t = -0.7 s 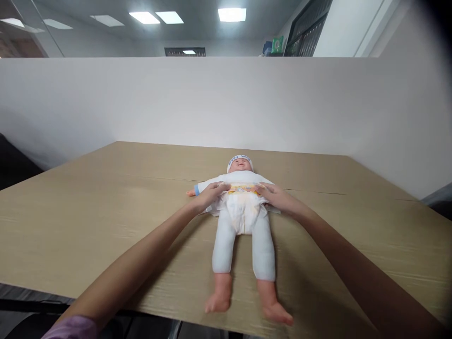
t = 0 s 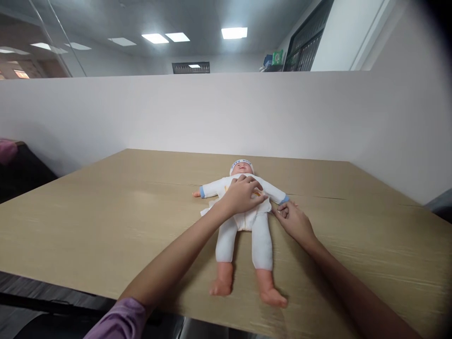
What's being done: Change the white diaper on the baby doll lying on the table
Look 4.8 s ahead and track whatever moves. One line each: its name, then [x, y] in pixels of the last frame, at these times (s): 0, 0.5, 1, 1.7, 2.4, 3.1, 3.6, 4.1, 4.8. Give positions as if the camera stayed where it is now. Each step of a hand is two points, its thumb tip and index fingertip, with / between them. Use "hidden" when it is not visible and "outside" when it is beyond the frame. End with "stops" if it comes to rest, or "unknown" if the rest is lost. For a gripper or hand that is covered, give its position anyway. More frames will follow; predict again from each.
left hand: [267, 197]/[262, 193] [267, 207]/[263, 197] [265, 207]/[261, 193] [218, 202]/[219, 196] [213, 196]/[202, 205] [229, 190]/[228, 188] [232, 203]/[231, 207] [242, 228]/[228, 228] [237, 227]/[233, 228]
right hand: [273, 209]/[281, 212] [279, 202]/[284, 212] [255, 192]/[260, 198] [261, 204]/[254, 192] [226, 198]/[235, 195] [234, 188]/[242, 196] [243, 194]/[248, 195] [249, 228]/[255, 233] [249, 235]/[246, 230]

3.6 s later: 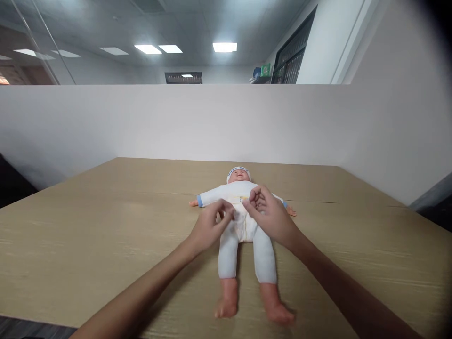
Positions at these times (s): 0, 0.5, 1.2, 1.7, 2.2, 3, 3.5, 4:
left hand: [233, 213]/[232, 217] [243, 238]/[229, 240] [238, 238]/[234, 239] [240, 233]/[229, 226] [239, 233]/[233, 230] [237, 225]/[229, 225] [231, 217]/[234, 202] [232, 214]/[242, 202]
right hand: [244, 203]/[249, 204] [250, 238]/[257, 243] [251, 246]/[248, 240] [254, 232]/[262, 226] [255, 232]/[258, 237] [256, 230]/[259, 233] [266, 216]/[267, 209] [262, 208]/[255, 205]

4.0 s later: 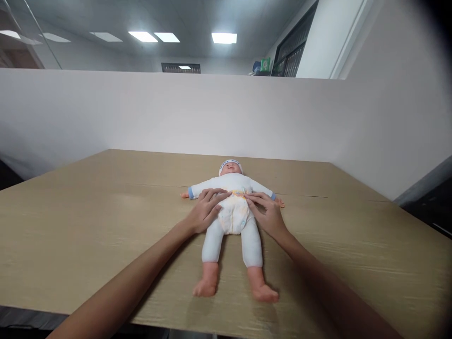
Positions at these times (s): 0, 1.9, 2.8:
white diaper: [233, 211] [233, 211] outside
right hand: [251, 199]/[244, 197] outside outside

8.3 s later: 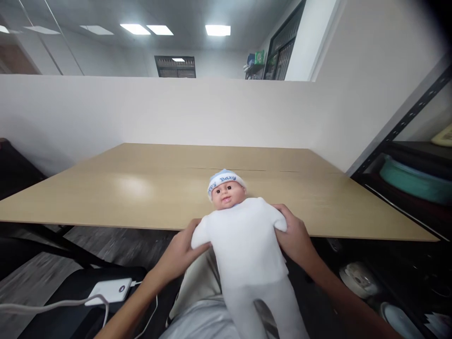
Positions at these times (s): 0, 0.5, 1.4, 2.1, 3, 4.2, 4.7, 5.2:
baby doll in white outfit: [253, 273] [242, 235] [231, 180] [232, 172] stops
white diaper: [251, 287] [225, 280] hidden hidden hidden [257, 274] [265, 278] [234, 260]
left hand: [209, 241]/[207, 224] [211, 217]/[208, 209] [209, 174]/[206, 169] [209, 169]/[206, 165] [206, 170]/[207, 164] [263, 279]/[255, 274] [268, 307]/[258, 288] [231, 271]/[229, 260]
right hand: [271, 222]/[267, 213] [270, 215]/[269, 210] [254, 176]/[253, 173] [254, 171]/[254, 167] [257, 171]/[256, 166] unknown

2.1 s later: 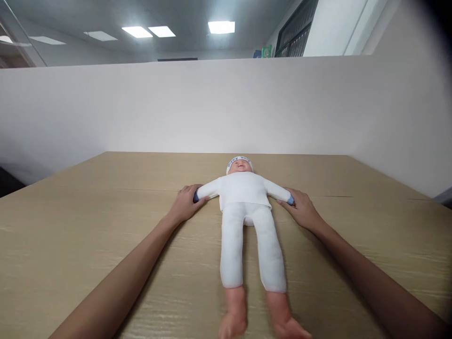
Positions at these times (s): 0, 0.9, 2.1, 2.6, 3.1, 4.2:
left hand: [208, 197]/[204, 189] [203, 199]/[205, 186] outside unknown

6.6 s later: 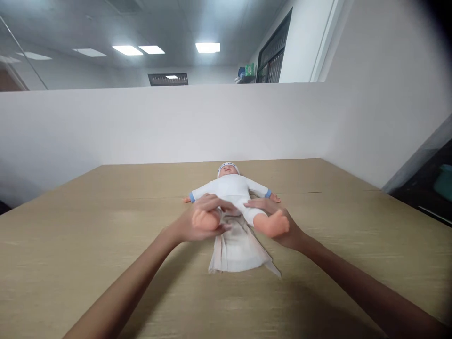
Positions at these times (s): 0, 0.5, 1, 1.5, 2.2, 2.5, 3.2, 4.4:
white diaper: [238, 240] [238, 240] [238, 240] [238, 240] [238, 240] [236, 227] [233, 208] [232, 219]
left hand: [232, 228]/[235, 212] [210, 255]/[224, 239] [208, 260]/[225, 240] [207, 251]/[223, 244] [236, 282]/[229, 245] [221, 228]/[219, 232] [221, 189]/[223, 197] [256, 214]/[248, 198]

